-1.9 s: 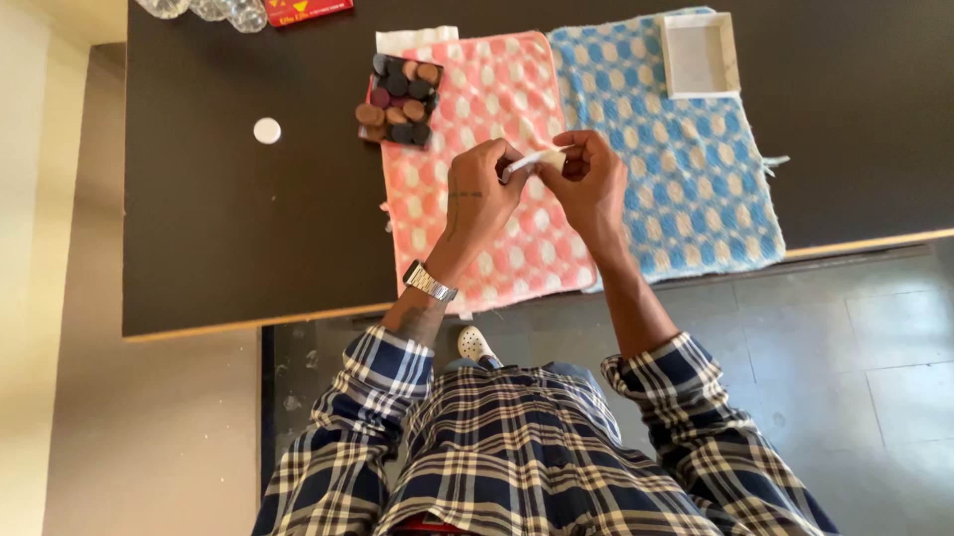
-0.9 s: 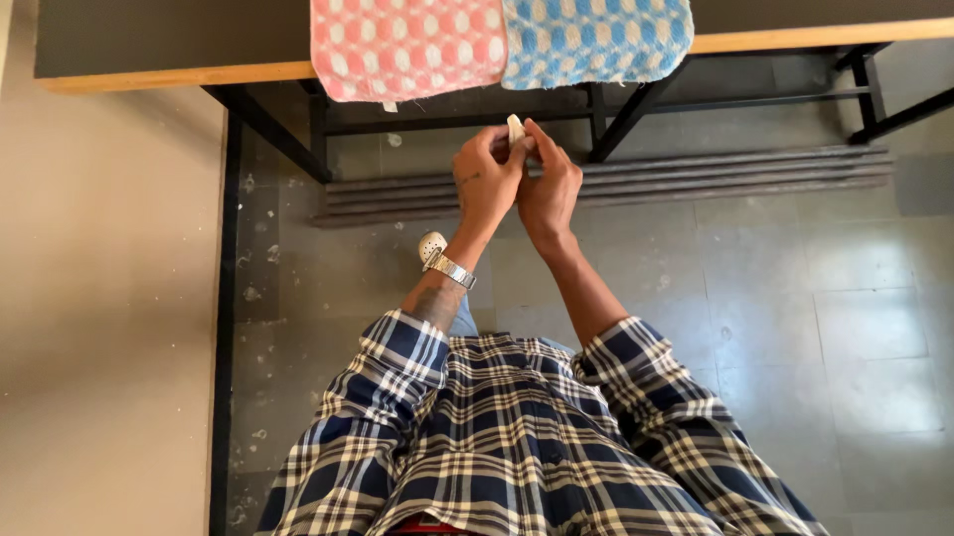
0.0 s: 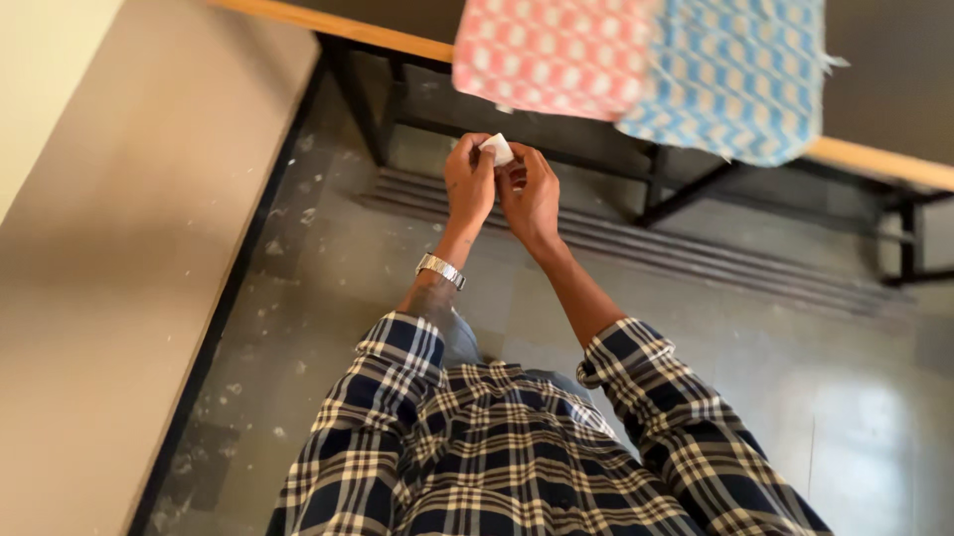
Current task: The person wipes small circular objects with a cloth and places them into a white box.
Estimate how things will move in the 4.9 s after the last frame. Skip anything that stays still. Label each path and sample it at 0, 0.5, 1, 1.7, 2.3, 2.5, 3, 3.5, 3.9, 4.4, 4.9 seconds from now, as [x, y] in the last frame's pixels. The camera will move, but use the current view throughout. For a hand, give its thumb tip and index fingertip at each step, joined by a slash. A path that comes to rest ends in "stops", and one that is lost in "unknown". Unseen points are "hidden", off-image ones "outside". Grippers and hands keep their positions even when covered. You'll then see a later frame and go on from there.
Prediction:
small white cloth: [498, 149] [489, 183] [484, 218] [420, 434] [451, 408] [337, 463] [143, 450] outside outside outside outside
brown carrom coin: hidden hidden [596, 125] [587, 164] [518, 381] [422, 454] outside outside outside outside outside
left hand: [490, 145]/[493, 143] [483, 180]/[489, 176] [475, 217]/[479, 213] [413, 438]/[426, 417] [435, 413]/[446, 394] [328, 479]/[322, 460] [142, 467]/[129, 437] outside outside outside outside
right hand: [500, 167]/[508, 147] [495, 184]/[490, 170] [548, 185]/[574, 192] [574, 197]/[578, 180] [520, 392]/[517, 385] [429, 465]/[449, 455] outside outside outside outside outside

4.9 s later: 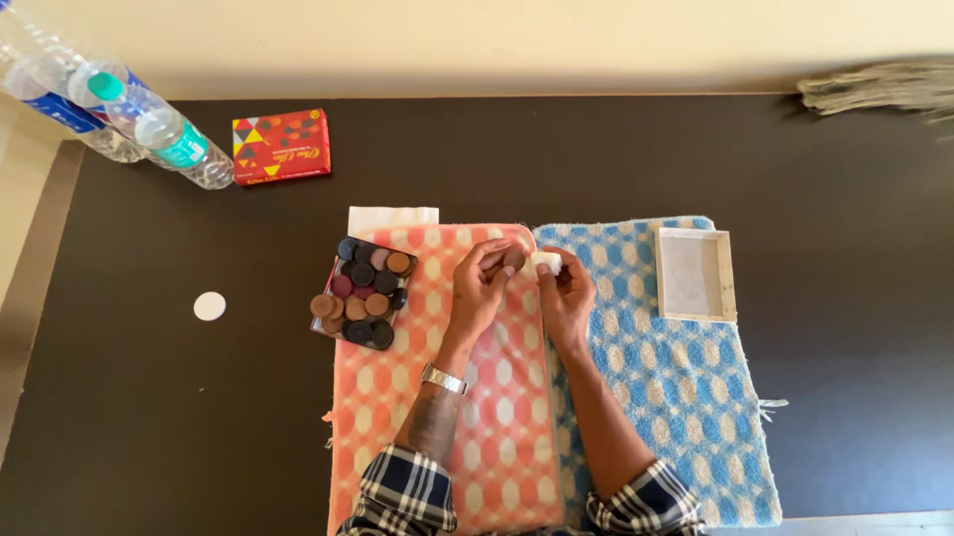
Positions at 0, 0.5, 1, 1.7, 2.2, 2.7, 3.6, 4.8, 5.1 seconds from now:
small white cloth: [546, 262] [525, 261] [520, 261] [526, 265] [520, 270] [530, 264] [517, 269] [526, 258] [519, 261]
right hand: [542, 266]/[543, 254] [524, 260]/[526, 248] [521, 264]/[522, 251] [523, 268]/[524, 257] [517, 270]/[522, 259] [531, 266]/[540, 247] [514, 267]/[516, 256] [530, 261]/[529, 251] [525, 264]/[525, 258]

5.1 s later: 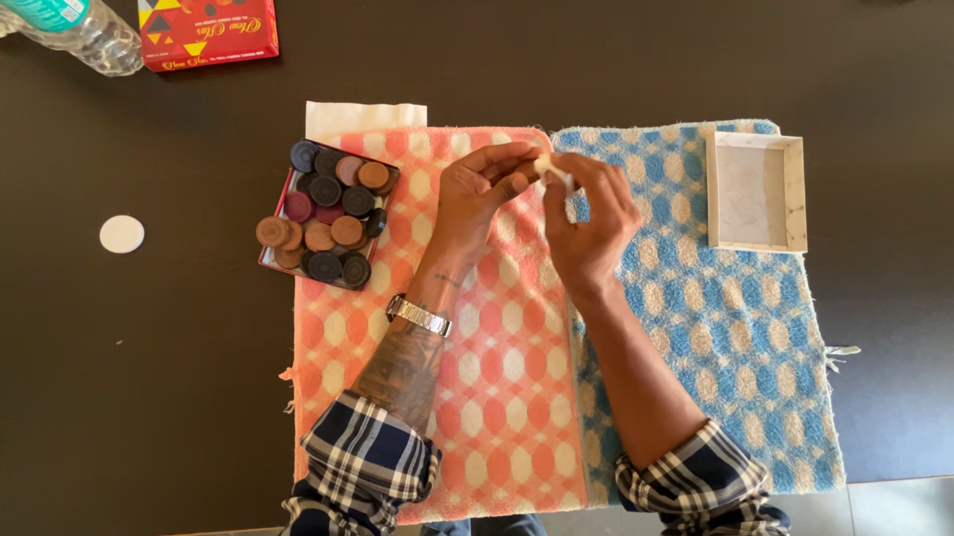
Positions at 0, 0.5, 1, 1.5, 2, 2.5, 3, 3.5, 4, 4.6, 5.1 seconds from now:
small white cloth: [549, 167] [542, 174] [547, 170] [536, 173] [543, 174] [534, 177] [547, 147] [540, 144] [542, 141] [526, 151] [538, 171]
brown carrom coin: [528, 170] [520, 175] [522, 173] [518, 172] [530, 183] [521, 159] [524, 159] [515, 159] [522, 168] [507, 157] [515, 171]
left hand: [527, 177]/[527, 146] [527, 172]/[531, 161] [512, 159]/[522, 160] [515, 161]/[521, 155] [532, 173]/[541, 162] [514, 158]/[518, 141] [522, 159]/[528, 138] [507, 155]/[504, 145] [512, 161]/[495, 169] [510, 150]/[500, 145] [519, 166]/[527, 155]
right hand: [557, 171]/[558, 162] [553, 172]/[554, 160] [554, 170]/[551, 155] [550, 183]/[539, 167] [559, 178]/[546, 167] [552, 181]/[544, 169] [555, 163]/[562, 148] [549, 159]/[553, 143] [547, 158]/[551, 148] [535, 164]/[539, 143] [545, 178]/[545, 163]

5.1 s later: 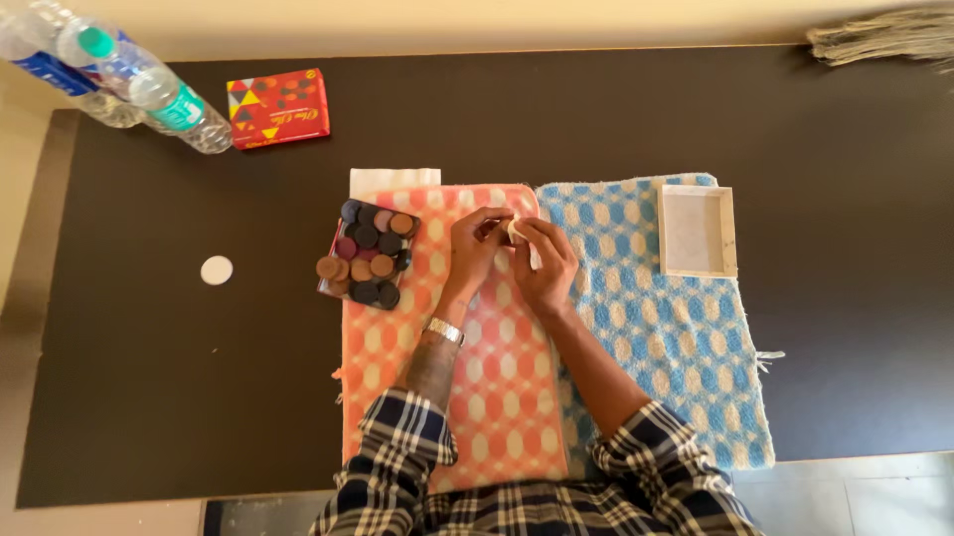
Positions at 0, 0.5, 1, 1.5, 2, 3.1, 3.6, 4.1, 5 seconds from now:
small white cloth: [516, 231] [529, 248] [544, 288] [572, 309] [555, 315] [553, 306] [549, 312] [546, 314] [576, 289]
brown carrom coin: [504, 228] [513, 247] [524, 285] [550, 311] [537, 303] [538, 303] [539, 300] [536, 299] [519, 291]
left hand: [506, 224]/[512, 216] [516, 242]/[508, 235] [523, 282]/[521, 269] [551, 311]/[544, 297] [535, 299]/[533, 287] [539, 302]/[534, 292] [541, 300]/[539, 290] [532, 294]/[524, 288] [507, 300]/[521, 265]
right hand: [522, 236]/[520, 226] [535, 251]/[535, 236] [545, 289]/[553, 272] [572, 317]/[579, 300] [558, 321]/[564, 312] [562, 307]/[562, 297] [563, 311]/[559, 305] [559, 313]/[556, 307] [580, 298]/[588, 285]

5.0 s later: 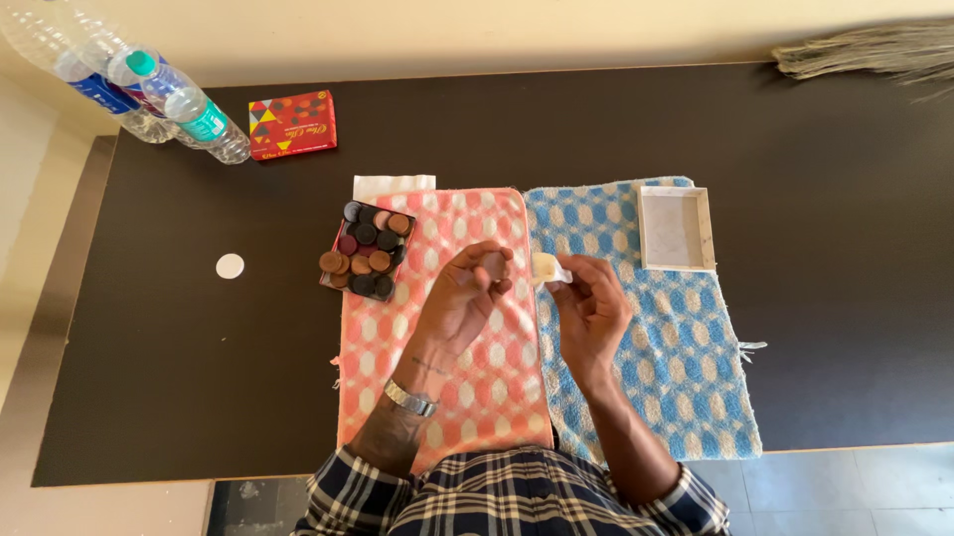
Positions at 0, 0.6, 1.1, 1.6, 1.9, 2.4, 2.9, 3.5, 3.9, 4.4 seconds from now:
small white cloth: [549, 268] [523, 295] [528, 272] [524, 246] [519, 260] [515, 277] [527, 277] [523, 274] [521, 273] [540, 272]
brown carrom coin: [493, 266] [511, 277] [513, 278] [509, 253] [507, 255] [501, 272] [501, 269] [508, 280] [507, 279] [514, 270]
left hand: [480, 273]/[497, 244] [514, 293]/[522, 260] [524, 293]/[526, 262] [512, 262]/[517, 237] [514, 267]/[514, 241] [501, 276]/[506, 254] [494, 275]/[499, 248] [515, 287]/[516, 265] [514, 282]/[517, 261] [512, 279]/[516, 258]
right hand: [553, 276]/[559, 263] [526, 295]/[522, 280] [537, 276]/[537, 267] [528, 250]/[529, 238] [521, 264]/[522, 251] [519, 282]/[516, 268] [529, 281]/[534, 268] [530, 273]/[531, 263] [531, 270]/[533, 260] [539, 275]/[545, 264]

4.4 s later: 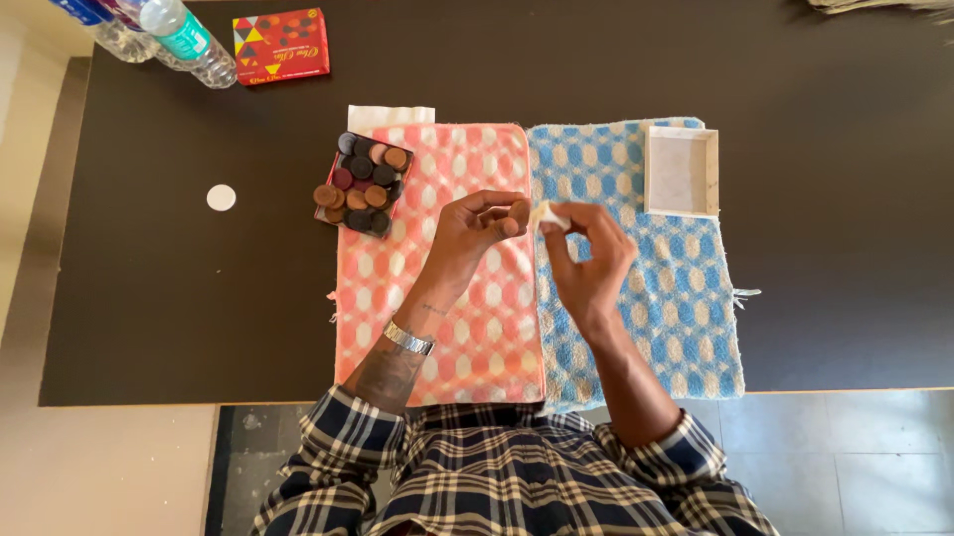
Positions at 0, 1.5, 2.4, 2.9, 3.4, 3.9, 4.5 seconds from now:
small white cloth: [547, 216] [534, 187] [539, 220] [541, 206] [548, 207] [536, 226] [546, 218]
left hand: [517, 222]/[521, 201] [517, 210]/[522, 178] [514, 215]/[520, 180] [522, 225]/[526, 186] [524, 235]/[526, 196] [520, 229]/[524, 199] [508, 226]/[513, 195]
right hand: [545, 219]/[553, 208] [535, 193]/[539, 175] [541, 222]/[533, 206] [538, 210]/[541, 195] [545, 211]/[546, 194] [531, 228]/[537, 209] [551, 219]/[552, 211]

